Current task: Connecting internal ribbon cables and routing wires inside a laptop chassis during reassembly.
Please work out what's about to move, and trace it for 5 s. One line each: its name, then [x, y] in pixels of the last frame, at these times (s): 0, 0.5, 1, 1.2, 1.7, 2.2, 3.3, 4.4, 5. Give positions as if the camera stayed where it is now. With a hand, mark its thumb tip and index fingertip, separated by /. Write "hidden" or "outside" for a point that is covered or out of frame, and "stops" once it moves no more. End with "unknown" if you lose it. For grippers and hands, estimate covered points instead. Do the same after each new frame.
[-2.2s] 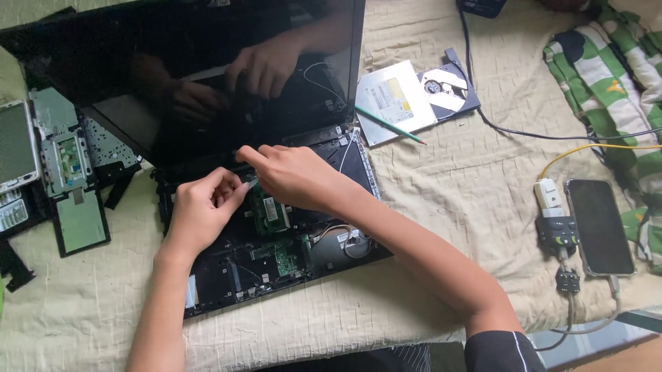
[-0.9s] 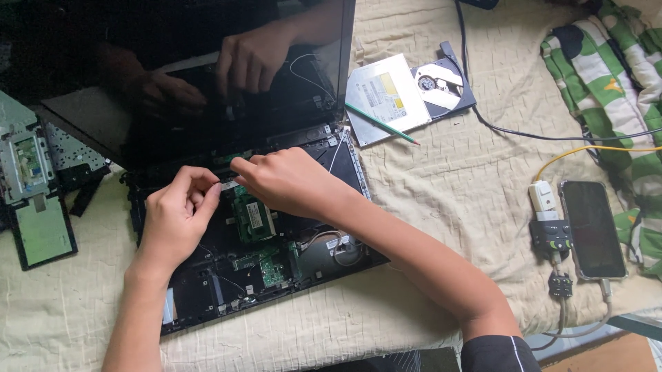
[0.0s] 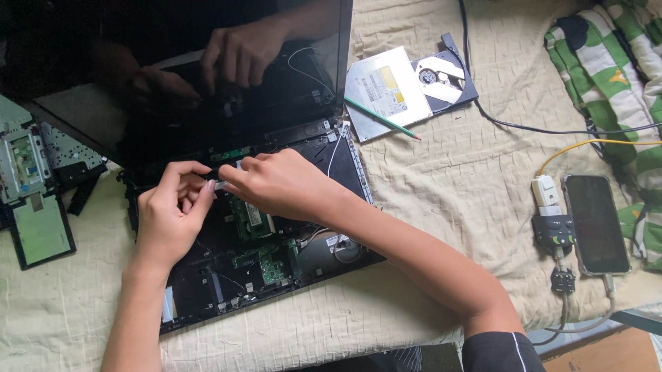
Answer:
white flat ribbon cable: [220, 185] [218, 184] [220, 183] [220, 182] hidden hidden hidden hidden [228, 201]
left hand: [207, 184]/[206, 174] [207, 183]/[212, 180] [216, 185]/[216, 180] [213, 177]/[216, 175] [222, 189]/[216, 178] [223, 195]/[220, 185] [219, 196]/[217, 186] [222, 203]/[226, 196] [223, 205]/[223, 199]
right hand: [233, 182]/[223, 171] [228, 183]/[222, 171] [229, 183]/[227, 172] [234, 177]/[230, 173] [233, 180]/[231, 179] [237, 181]/[232, 182] [231, 198]/[229, 188] [236, 190]/[238, 190] [236, 194]/[237, 193]

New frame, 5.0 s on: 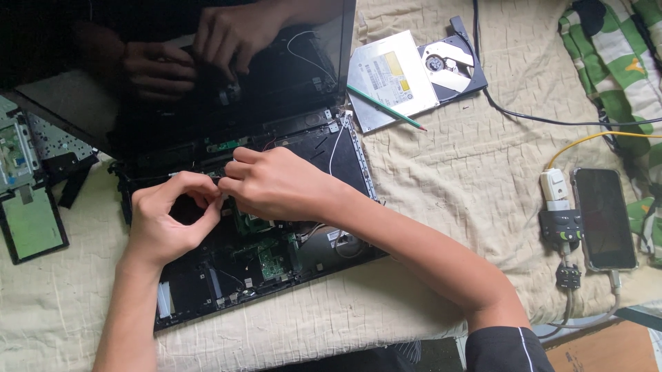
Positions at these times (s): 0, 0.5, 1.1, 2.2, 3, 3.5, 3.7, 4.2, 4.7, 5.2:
white flat ribbon cable: [224, 195] [223, 195] [227, 185] hidden [221, 179] stops
left hand: [220, 199]/[219, 193] [221, 199]/[218, 200] [225, 188]/[229, 194] [229, 189]/[222, 206] [215, 179]/[217, 194] stops
right hand: [232, 188]/[234, 187] [238, 191]/[235, 187] [238, 185]/[239, 184] [227, 195]/[228, 187] [233, 162]/[223, 158] [240, 168]/[215, 162] [244, 169]/[214, 165] [247, 171]/[227, 165] [247, 173]/[227, 167] [243, 171]/[224, 159]

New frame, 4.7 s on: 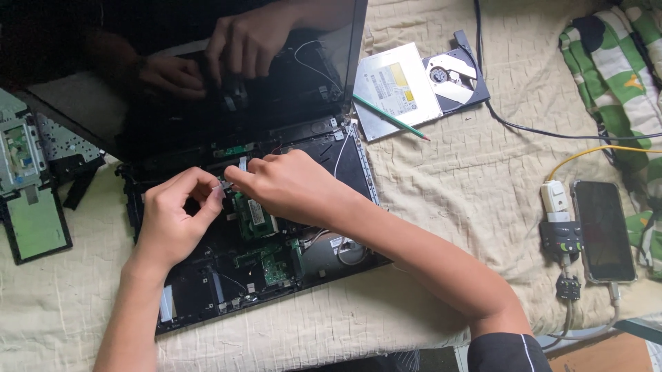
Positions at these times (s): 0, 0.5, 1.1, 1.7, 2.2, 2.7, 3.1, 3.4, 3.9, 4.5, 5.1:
white flat ribbon cable: [227, 186] [226, 185] [225, 181] [236, 187] [235, 187] [240, 184] [231, 181] [227, 181] [214, 174] [218, 177] [218, 179]
left hand: [223, 187]/[220, 195] [223, 187]/[221, 197] [219, 186]/[218, 195] [230, 197]/[222, 171] [235, 196]/[234, 186] [232, 189]/[235, 187] [220, 182]/[223, 177] [213, 179]/[218, 174] [199, 171]/[198, 171] [195, 170]/[212, 167] [198, 171]/[208, 171]

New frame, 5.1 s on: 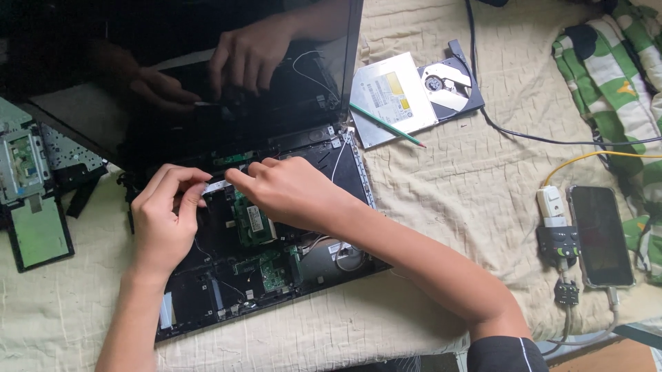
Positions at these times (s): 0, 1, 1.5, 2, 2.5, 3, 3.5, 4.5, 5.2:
white flat ribbon cable: [217, 186] [215, 187] [214, 179] [216, 177] [230, 196] [231, 198] [231, 198] [236, 190] [237, 191]
left hand: [197, 178]/[208, 178] [196, 179]/[207, 186] [184, 174]/[183, 180] [183, 173]/[171, 194] [165, 177]/[147, 201] [223, 192]/[221, 187] [237, 208]/[233, 193] [229, 206]/[224, 211] [229, 209]/[226, 209]

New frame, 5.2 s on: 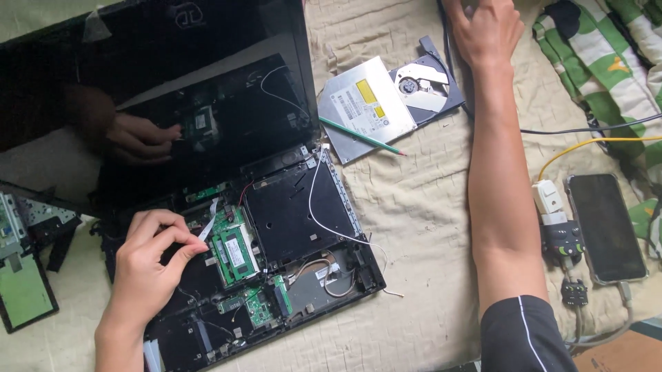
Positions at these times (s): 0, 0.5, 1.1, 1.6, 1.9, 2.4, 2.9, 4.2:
white flat ribbon cable: [209, 224] [209, 220] [207, 222] [206, 223] [204, 222] [204, 225] [195, 223] [205, 227]
left hand: [202, 244]/[198, 245] [200, 239]/[194, 241] [197, 237]/[192, 234] [193, 235]/[189, 231] [190, 233]/[185, 230] [200, 241]/[184, 230] [179, 235]/[167, 221] [185, 239]/[172, 227]
right hand: outside/[469, 11] [457, 2]/[471, 16] [467, 13]/[484, 26] unknown

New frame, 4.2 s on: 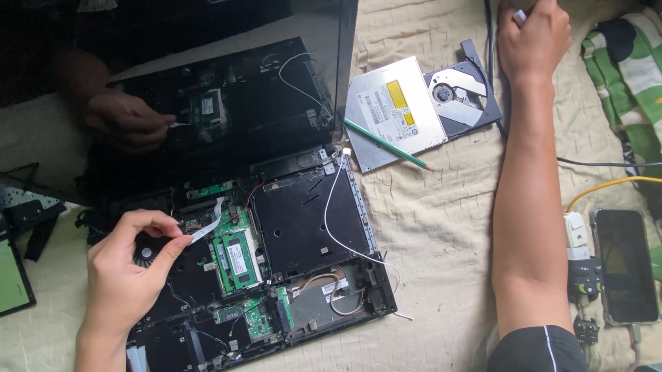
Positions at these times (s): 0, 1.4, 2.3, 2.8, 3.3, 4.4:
left hand: [187, 238]/[173, 225] [197, 239]/[186, 232] [190, 230]/[178, 233] [188, 229]/[177, 232] [192, 233]/[184, 232] [200, 237]/[188, 228]
right hand: [512, 1]/[531, 9] [519, 26]/[529, 27] [518, 21]/[530, 28] unknown

